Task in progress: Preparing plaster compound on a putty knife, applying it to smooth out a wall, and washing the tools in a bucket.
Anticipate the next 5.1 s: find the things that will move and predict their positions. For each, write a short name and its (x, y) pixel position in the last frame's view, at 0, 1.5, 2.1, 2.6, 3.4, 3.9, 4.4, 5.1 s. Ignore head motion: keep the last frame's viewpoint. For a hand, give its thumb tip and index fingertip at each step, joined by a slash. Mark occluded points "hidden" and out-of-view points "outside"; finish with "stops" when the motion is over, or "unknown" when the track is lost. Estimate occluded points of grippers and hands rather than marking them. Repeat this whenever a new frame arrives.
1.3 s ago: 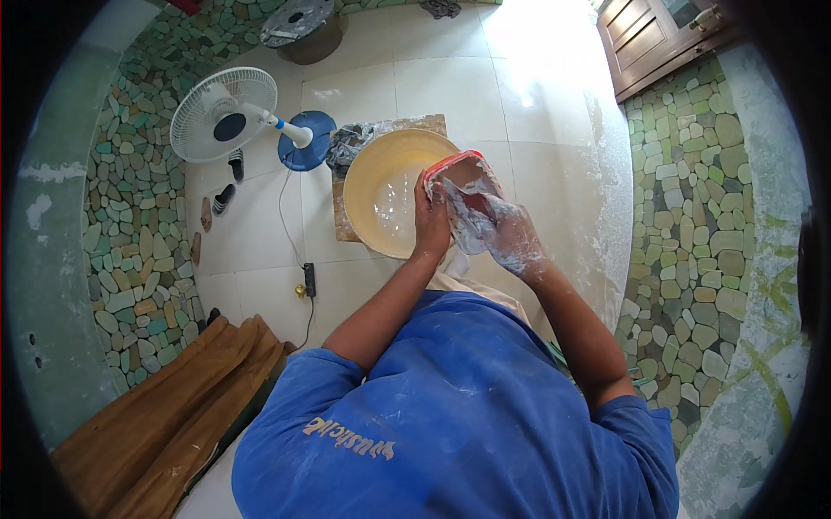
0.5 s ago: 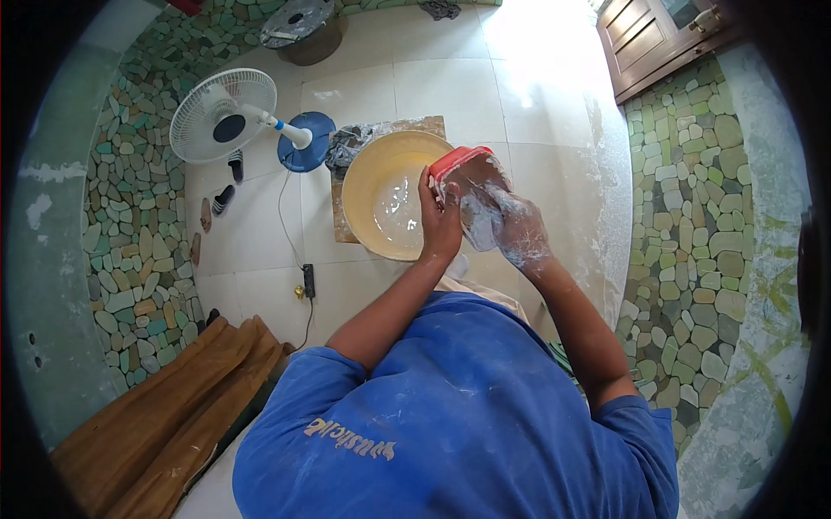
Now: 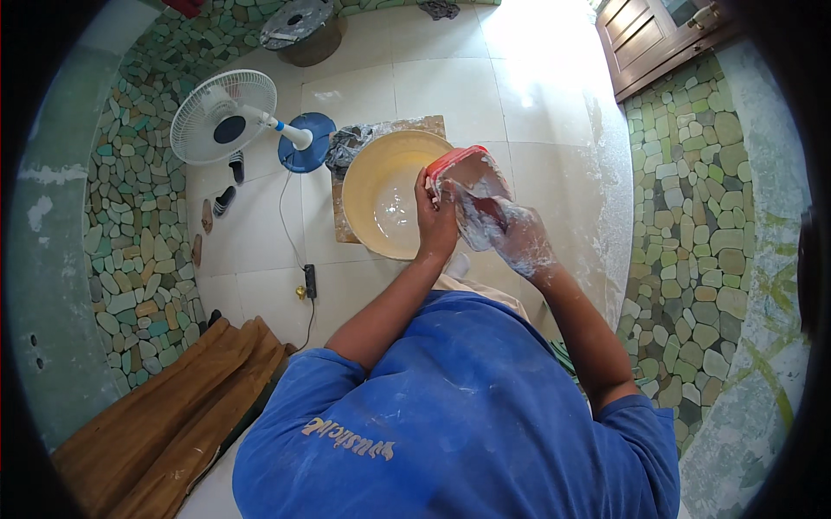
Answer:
red plastic plaster container: (467, 195) (471, 211) (464, 211) (471, 207) (453, 207) (449, 213) (428, 216) (375, 199)
left hand: (449, 182)/(428, 167) (454, 197)/(428, 177) (429, 198)/(435, 182) (432, 200)/(439, 189) (418, 188)/(429, 184) (417, 197)/(418, 188) (391, 203)/(396, 202) (360, 208)/(356, 218)
right hand: (491, 221)/(489, 205) (492, 230)/(490, 212) (496, 239)/(491, 210) (466, 244)/(458, 228) (492, 221)/(486, 196) (478, 235)/(477, 216) (452, 223)/(460, 199) (370, 189)/(375, 181)

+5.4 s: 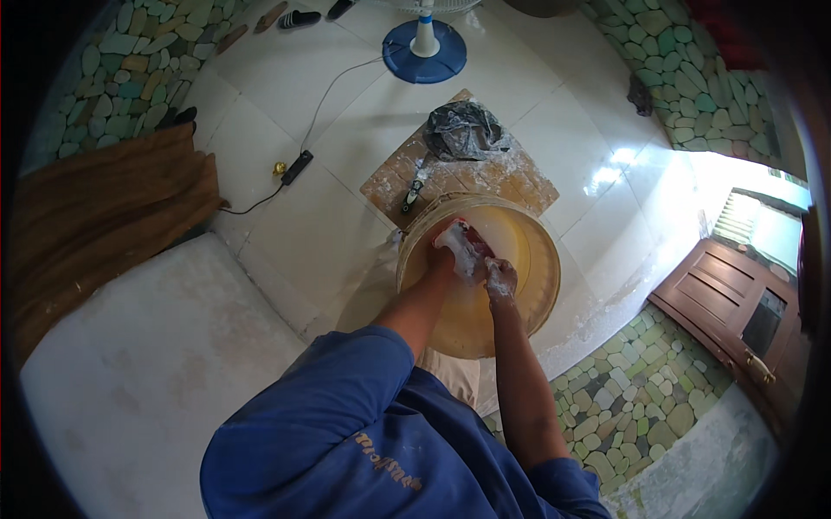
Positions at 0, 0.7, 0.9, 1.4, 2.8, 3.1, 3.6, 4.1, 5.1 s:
red plastic plaster container: (464, 245) (444, 234) (440, 231) hidden hidden hidden hidden hidden hidden
left hand: (448, 240)/(448, 230) (443, 235)/(441, 235) (446, 234)/(441, 233) (466, 242)/(455, 254) (475, 255)/(474, 267) (452, 250)/(469, 254) (459, 242)/(467, 251) (471, 257)/(474, 262) (457, 269)/(450, 269)
right hand: (485, 259)/(486, 260) (481, 251)/(480, 255) (476, 249)/(479, 251) (474, 247)/(478, 247) (480, 254)/(483, 257) (441, 263)/(443, 252) (454, 252)/(458, 250) (469, 255)/(464, 258) (458, 268)/(462, 270)

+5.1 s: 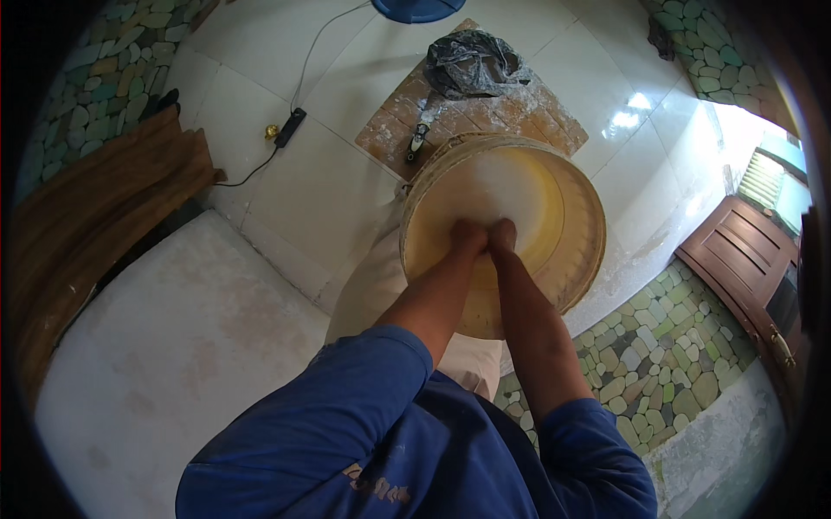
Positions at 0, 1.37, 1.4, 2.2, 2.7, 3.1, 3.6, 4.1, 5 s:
black-handled putty knife: (422, 130) (422, 130) (422, 130) (427, 100) (413, 110) (314, 93) (583, 481) outside outside
left hand: (490, 226)/(482, 226) (392, 66)/(415, 76) (379, 66)/(397, 74) (428, 115)/(413, 101) (409, 107)/(412, 116) (337, 154)/(330, 133) outside/(604, 488) outside (278, 499)/(282, 483)
right hand: (491, 223)/(496, 226) (506, 207)/(506, 211) (508, 207)/(507, 212) (503, 175)/(503, 187) (523, 204)/(524, 202) (571, 272)/(569, 250) outside/(613, 500) outside outside

